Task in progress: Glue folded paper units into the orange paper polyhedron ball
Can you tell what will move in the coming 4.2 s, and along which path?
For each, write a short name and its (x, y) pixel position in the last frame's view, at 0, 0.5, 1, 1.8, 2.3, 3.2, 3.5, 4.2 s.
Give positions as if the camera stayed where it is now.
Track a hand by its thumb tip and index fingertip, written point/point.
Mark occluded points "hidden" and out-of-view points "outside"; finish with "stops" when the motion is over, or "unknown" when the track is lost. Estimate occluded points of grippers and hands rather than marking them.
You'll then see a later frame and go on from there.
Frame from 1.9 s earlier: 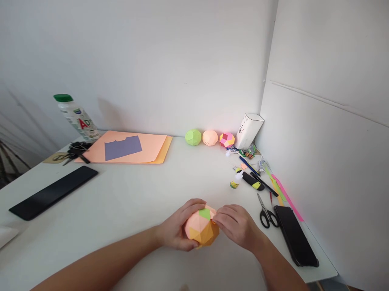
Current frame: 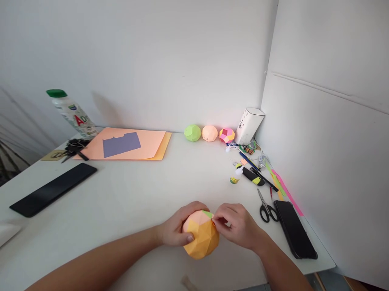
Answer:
orange paper polyhedron ball: (201, 234) (202, 227) (203, 227) (203, 218) (203, 215) (204, 217) (204, 218) (204, 223)
left hand: (193, 242)/(210, 213) (195, 254)/(204, 208) (196, 257)/(204, 210) (202, 243)/(205, 209) (203, 240)/(202, 203) (204, 245)/(208, 206) (205, 246)/(208, 206) (206, 247)/(211, 216)
right hand: (218, 218)/(217, 226) (214, 226)/(214, 226) (212, 230)/(213, 229) (214, 215)/(215, 218) (217, 208)/(211, 208) (215, 211)/(209, 213) (214, 212)/(208, 214) (214, 220)/(212, 222)

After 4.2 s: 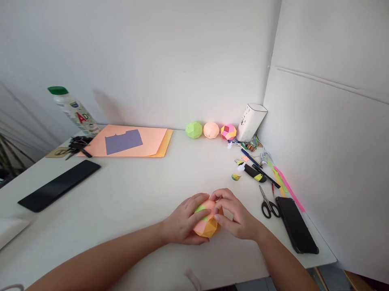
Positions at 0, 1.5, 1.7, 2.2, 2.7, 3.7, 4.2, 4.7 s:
right hand: (216, 216)/(215, 218) (219, 221)/(215, 223) (220, 222)/(214, 226) (222, 220)/(213, 222) (223, 214)/(211, 217) stops

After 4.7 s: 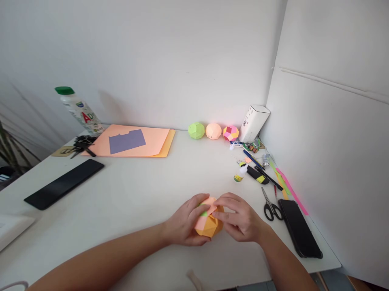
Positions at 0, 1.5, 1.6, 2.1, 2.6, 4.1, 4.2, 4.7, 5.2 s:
orange paper polyhedron ball: (208, 217) (207, 218) (207, 218) (206, 217) (207, 217) (209, 217) (209, 217) (208, 216) (202, 197)
left hand: (209, 241)/(213, 206) (210, 241)/(213, 205) (209, 240)/(212, 204) (209, 238)/(211, 202) (210, 239)/(214, 203) (211, 238)/(214, 204) (211, 239)/(214, 203) (210, 238)/(214, 203) (204, 209)/(202, 184)
right hand: (225, 217)/(213, 220) (220, 217)/(207, 216) (220, 217)/(207, 216) (219, 218)/(206, 213) (219, 217)/(207, 215) (212, 209)/(215, 208) (212, 208)/(215, 207) (215, 200)/(214, 205) (263, 198)/(260, 198)

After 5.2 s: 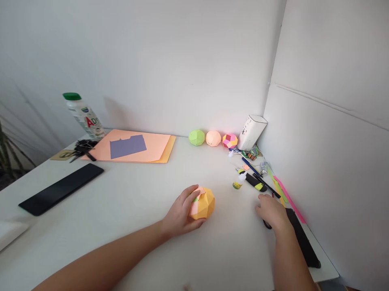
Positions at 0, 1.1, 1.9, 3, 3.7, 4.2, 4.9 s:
black-handled scissors: (266, 218) (233, 212) (240, 202) (227, 204) (226, 203) (228, 203) (225, 206)
right hand: (261, 206)/(259, 206) (239, 207)/(231, 206) (248, 204)/(234, 198) (238, 206)/(227, 205) (238, 205)/(226, 204) (238, 205)/(227, 205) (235, 207)/(223, 207)

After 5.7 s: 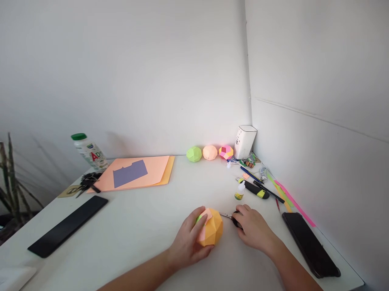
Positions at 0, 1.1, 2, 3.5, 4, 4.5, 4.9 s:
black-handled scissors: (233, 219) (224, 217) (233, 214) (236, 220) (236, 224) (236, 229) (232, 230)
left hand: (210, 243)/(207, 215) (211, 251)/(212, 228) (210, 248)/(210, 229) (209, 244)/(212, 230) (210, 244)/(216, 230) (212, 246)/(213, 228) (212, 246)/(212, 224)
right hand: (242, 225)/(236, 225) (228, 219)/(221, 216) (242, 220)/(233, 217) (240, 216)/(239, 218) (240, 223)/(240, 223) (242, 227)/(240, 229) (246, 224)/(237, 231)

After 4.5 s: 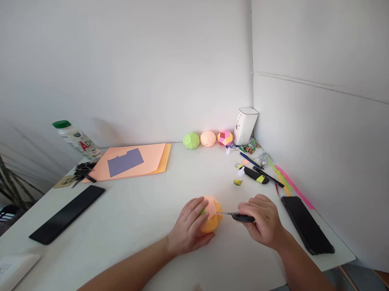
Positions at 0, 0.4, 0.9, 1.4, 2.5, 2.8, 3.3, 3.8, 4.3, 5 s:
orange paper polyhedron ball: (208, 215) (208, 215) (207, 214) (207, 214) (205, 213) (205, 215) (206, 216) (208, 218) (207, 219) (208, 224)
black-handled scissors: (235, 215) (231, 216) (219, 210) (226, 204) (234, 192) (237, 192) (232, 199) (232, 202) (234, 195) (226, 200)
left hand: (211, 230)/(211, 214) (211, 230)/(210, 211) (209, 229)/(207, 206) (209, 229)/(207, 206) (204, 226)/(202, 202) (201, 222)/(203, 199) (204, 228)/(205, 201) (205, 237)/(206, 205) (203, 233)/(205, 203) (208, 247)/(207, 210)
right hand: (241, 213)/(239, 216) (245, 210)/(236, 217) (224, 208)/(230, 211) (228, 204)/(231, 205) (234, 192)/(236, 196) (240, 182)/(246, 186) (235, 187)/(238, 190) (233, 189)/(237, 192) (237, 185)/(240, 189) (233, 212)/(227, 211)

